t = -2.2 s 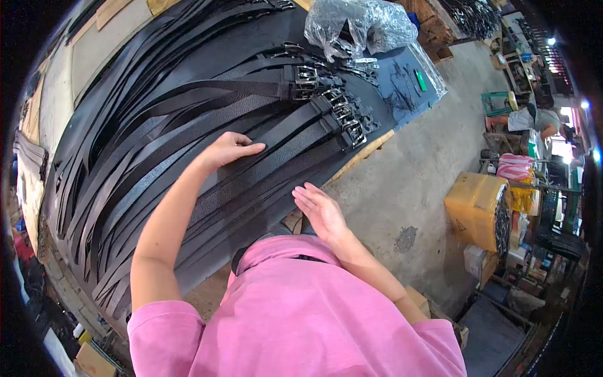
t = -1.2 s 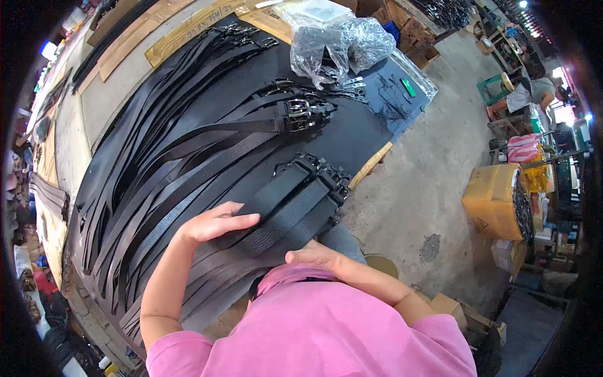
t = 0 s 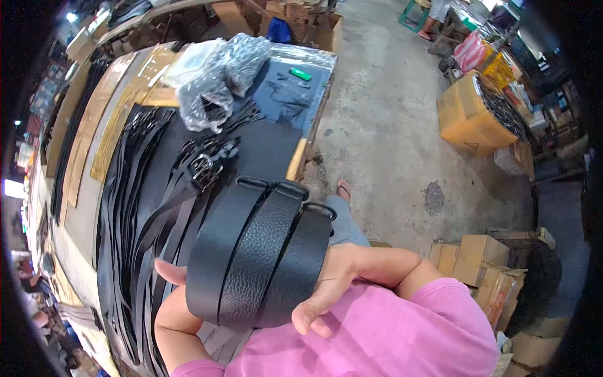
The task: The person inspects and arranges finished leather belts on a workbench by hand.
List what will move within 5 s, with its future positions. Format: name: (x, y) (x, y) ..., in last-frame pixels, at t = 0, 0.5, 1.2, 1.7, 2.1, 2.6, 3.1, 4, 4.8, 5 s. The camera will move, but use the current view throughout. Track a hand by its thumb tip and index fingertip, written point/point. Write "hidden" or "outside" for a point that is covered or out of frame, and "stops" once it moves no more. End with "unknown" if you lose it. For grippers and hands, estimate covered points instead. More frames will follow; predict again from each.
bundle of black leather belts: (253, 273) (445, 126) (467, 73) (446, 9) (428, 1) outside outside outside (160, 4) (150, 11)
clear-framed eyeglasses: hidden hidden hidden hidden hidden outside outside (179, 34) hidden hidden
left hand: (219, 283)/(286, 273) (436, 98)/(466, 129) (454, 39)/(484, 62) outside/(457, 12) outside/(437, 1) outside outside outside outside outside
right hand: (285, 330)/(325, 330) (484, 108)/(442, 120) (479, 77)/(463, 76) (486, 12)/(480, 11) outside outside outside (184, 28)/(186, 34) (181, 1)/(181, 7) (176, 9)/(180, 15)

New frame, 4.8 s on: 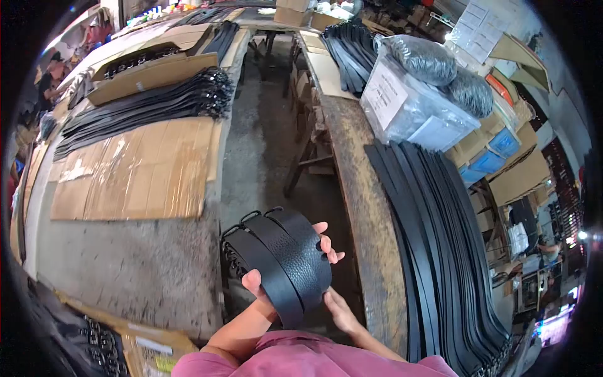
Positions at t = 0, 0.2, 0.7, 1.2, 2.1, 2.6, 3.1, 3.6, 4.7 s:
bundle of black leather belts: (287, 264) (288, 194) (271, 91) (271, 48) (241, 32) (267, 10) (301, 2) (315, 11) (316, 27)
left hand: (246, 278)/(324, 226) (260, 165)/(319, 137) (267, 36)/(298, 34) (266, 10)/(278, 9) (243, 2)/(236, 6) outside outside outside (309, 22)/(318, 26)
right hand: (325, 295)/(317, 281) (325, 243)/(321, 246) (297, 159)/(278, 183) (291, 119)/(268, 121) (285, 72)/(274, 64) (303, 26)/(295, 20) (338, 15)/(343, 15) (350, 23)/(362, 30) (341, 25)/(352, 32)

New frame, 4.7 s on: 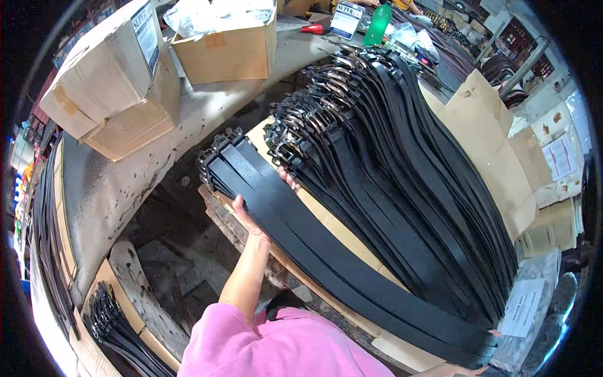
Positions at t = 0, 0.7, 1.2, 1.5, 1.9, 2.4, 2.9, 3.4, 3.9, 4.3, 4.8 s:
bundle of black leather belts: (334, 269) (338, 283) (328, 281) (334, 288) (347, 297) (328, 280) (339, 293) (351, 304) (374, 314) (374, 311) (370, 305)
left hand: (234, 194)/(276, 169) (251, 186)/(255, 182) (265, 199)/(265, 192) (263, 200)/(265, 193) (287, 209)/(287, 203) (276, 195)/(283, 192) (272, 199)/(274, 190) (281, 191)/(273, 189) (453, 329)/(474, 320) (460, 344)/(477, 348) (464, 349)/(487, 343)
right hand: (492, 358)/(503, 330) outside/(478, 356) (468, 375)/(481, 350) (473, 374)/(483, 349) (476, 372)/(486, 348) (474, 372)/(480, 352) (475, 372)/(485, 347) outside/(475, 365) outside/(472, 365) outside/(461, 368) (453, 376)/(455, 366)

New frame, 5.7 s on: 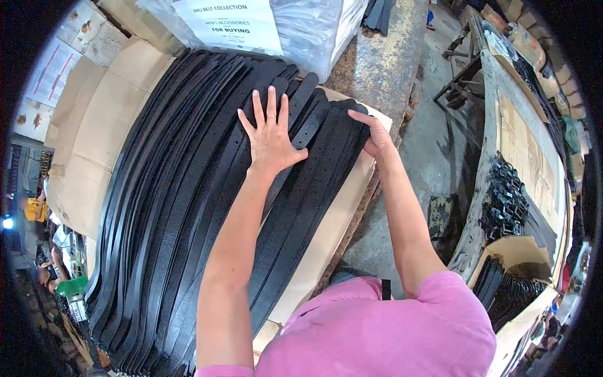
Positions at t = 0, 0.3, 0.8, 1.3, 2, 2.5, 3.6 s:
bundle of black leather belts: (283, 240) (283, 241) (283, 240) (286, 233) (279, 260) stops
left hand: (303, 148)/(284, 94) (304, 144)/(288, 96) (302, 142)/(289, 95) (302, 133)/(289, 97) (268, 231)/(251, 201) (270, 209)/(253, 181) (248, 234)/(229, 207)
right hand: (351, 112)/(346, 110) (345, 117)/(343, 112) (352, 119)/(351, 115) (350, 110)/(371, 93) (340, 115)/(347, 101) (295, 183)/(295, 178) (287, 169)/(288, 172)

